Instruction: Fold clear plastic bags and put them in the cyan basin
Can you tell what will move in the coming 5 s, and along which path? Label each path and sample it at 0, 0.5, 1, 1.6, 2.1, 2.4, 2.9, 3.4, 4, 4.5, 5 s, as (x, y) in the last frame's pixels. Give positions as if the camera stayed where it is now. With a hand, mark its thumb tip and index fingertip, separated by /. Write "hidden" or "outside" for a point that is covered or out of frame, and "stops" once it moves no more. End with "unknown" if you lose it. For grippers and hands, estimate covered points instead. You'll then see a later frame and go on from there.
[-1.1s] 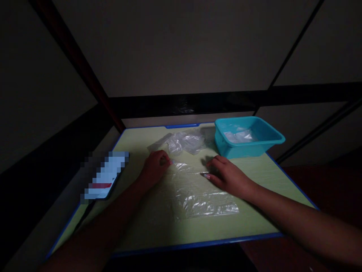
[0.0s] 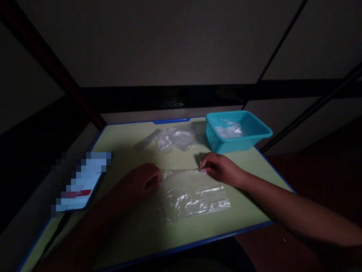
clear plastic bag: (186, 196) (185, 196) (184, 196) (184, 197) (181, 192) (187, 186) (180, 188) (181, 186) (186, 183) (188, 178) (183, 171)
left hand: (157, 181)/(157, 184) (162, 182)/(165, 187) (177, 212)/(181, 172) (157, 177)/(157, 160) (146, 166)/(144, 167) (182, 200)/(182, 169) (175, 192)/(174, 166) (173, 191)/(176, 166) (180, 215)/(182, 192) (169, 189)/(173, 183) (166, 166)/(161, 176)
right hand: (204, 169)/(203, 169) (200, 175)/(192, 166) (199, 198)/(184, 174) (205, 189)/(194, 165) unknown

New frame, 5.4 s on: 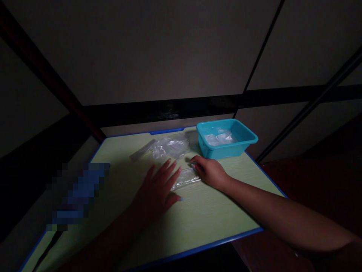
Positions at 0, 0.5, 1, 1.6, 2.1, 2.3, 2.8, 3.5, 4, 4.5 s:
clear plastic bag: (180, 179) (180, 182) (171, 183) (175, 180) (175, 180) (177, 181) (174, 183) (169, 183) (177, 180) (179, 184)
left hand: (176, 191)/(176, 170) (181, 198)/(180, 175) (132, 166)/(123, 154) (178, 196)/(174, 173) (173, 193)/(170, 172) (180, 199)/(175, 169) (195, 214)/(190, 180) (160, 185)/(152, 167) (186, 205)/(179, 176) (183, 210)/(180, 179)
right hand: (194, 166)/(190, 163) (195, 173)/(190, 162) (191, 191)/(181, 173) (188, 193)/(180, 172) (194, 190)/(189, 166) (188, 192)/(181, 166) (185, 198)/(180, 167) (185, 197)/(180, 167) (195, 169)/(197, 168) (194, 175)/(202, 177)

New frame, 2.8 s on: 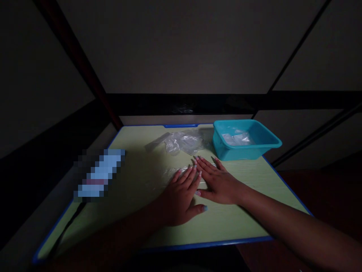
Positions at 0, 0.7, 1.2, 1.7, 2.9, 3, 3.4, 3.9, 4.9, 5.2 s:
clear plastic bag: (187, 177) (181, 176) (189, 174) (191, 179) (191, 175) (191, 176) (175, 176) (171, 178) (170, 181) (165, 183)
left hand: (207, 210)/(203, 177) (171, 177)/(165, 159) (196, 199)/(191, 171) (194, 204)/(193, 174) (199, 203)/(190, 172) (199, 204)/(190, 172) (201, 203)/(187, 185) (182, 220)/(174, 192) (156, 193)/(158, 181) (156, 193)/(158, 182)
right hand: (196, 193)/(193, 163) (196, 192)/(193, 162) (208, 166)/(209, 165) (206, 172)/(214, 175) (207, 162)/(210, 153) (204, 162)/(206, 151) (163, 163)/(163, 153) (159, 164)/(157, 157) (158, 156)/(155, 163) (169, 207)/(160, 183)

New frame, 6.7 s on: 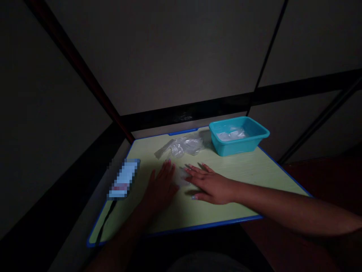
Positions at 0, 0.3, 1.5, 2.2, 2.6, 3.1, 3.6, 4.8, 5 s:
clear plastic bag: (180, 177) (182, 177) (189, 169) (191, 169) (185, 165) (179, 169) stops
left hand: (174, 184)/(174, 167) (176, 185)/(178, 170) (192, 186)/(185, 165) (200, 183)/(187, 164) (201, 183)/(188, 166) (201, 183)/(188, 172) (200, 182)/(188, 180) (187, 190)/(183, 170) (187, 191)/(185, 174)
right hand: (194, 199)/(184, 180) (201, 196)/(191, 184) (195, 168)/(193, 166) (198, 170)/(194, 166) (187, 162)/(185, 165) (184, 169)/(178, 164) (184, 162)/(181, 159) (185, 163)/(185, 165) (185, 163)/(185, 164)

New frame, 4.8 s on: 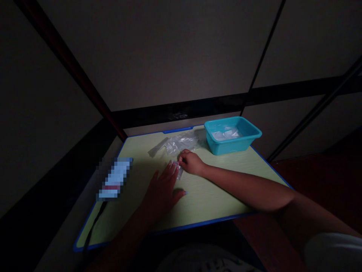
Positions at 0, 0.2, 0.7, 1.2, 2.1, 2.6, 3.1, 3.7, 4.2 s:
clear plastic bag: (177, 170) (175, 169) (172, 176) (169, 175) (167, 170) (175, 170) (175, 169) (195, 141) (218, 132)
left hand: (181, 189)/(177, 170) (181, 191)/(180, 174) (182, 193)/(179, 183) (173, 187)/(175, 185) (164, 175)/(164, 166) (167, 176)/(169, 169) (170, 179)/(170, 168) (174, 156)/(175, 150) (176, 159)/(177, 153)
right hand: (179, 163)/(180, 164) (180, 163)/(179, 163) (175, 184)/(167, 168) (169, 181)/(162, 167) (164, 177)/(158, 168) (175, 162)/(181, 156) (177, 167)/(177, 162) (196, 139)/(200, 139) (216, 130)/(220, 123)

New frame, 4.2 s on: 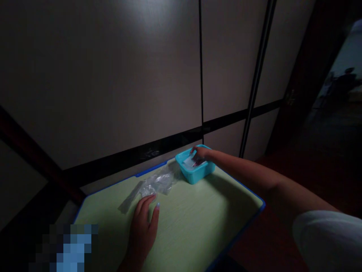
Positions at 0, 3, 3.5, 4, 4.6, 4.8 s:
crumpled clear plastic bag: (141, 190) (141, 190) (141, 190) (141, 190) (141, 193) (129, 195)
right hand: (188, 161)/(190, 154) (184, 154)/(184, 153) (195, 164)/(191, 171) (189, 157)/(186, 159) (165, 224)/(164, 224) (164, 213)/(160, 206)

